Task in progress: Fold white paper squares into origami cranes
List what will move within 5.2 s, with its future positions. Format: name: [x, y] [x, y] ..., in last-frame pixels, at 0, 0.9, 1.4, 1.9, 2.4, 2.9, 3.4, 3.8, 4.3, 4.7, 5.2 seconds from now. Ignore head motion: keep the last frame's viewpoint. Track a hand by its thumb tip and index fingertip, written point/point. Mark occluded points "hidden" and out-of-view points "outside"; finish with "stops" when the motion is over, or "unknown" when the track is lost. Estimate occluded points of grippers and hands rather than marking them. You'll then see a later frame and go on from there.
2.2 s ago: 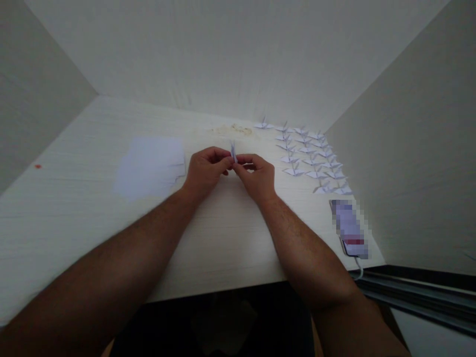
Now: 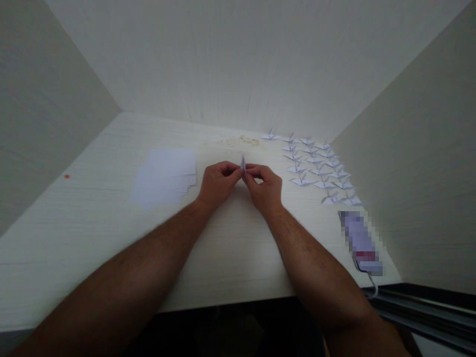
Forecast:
partly folded white paper crane: [243, 167] [243, 171] [244, 173] [245, 172] [245, 172] [245, 172] [247, 173] [243, 176] stops
left hand: [243, 171]/[241, 173] [241, 171]/[240, 172] [243, 172]/[240, 174] [244, 173]/[242, 166] [245, 175]/[242, 170] [246, 175]/[242, 172] [250, 178]/[243, 173] [243, 174]/[238, 169] [239, 173]/[239, 169] [242, 175]/[240, 169] [243, 178]/[241, 170]

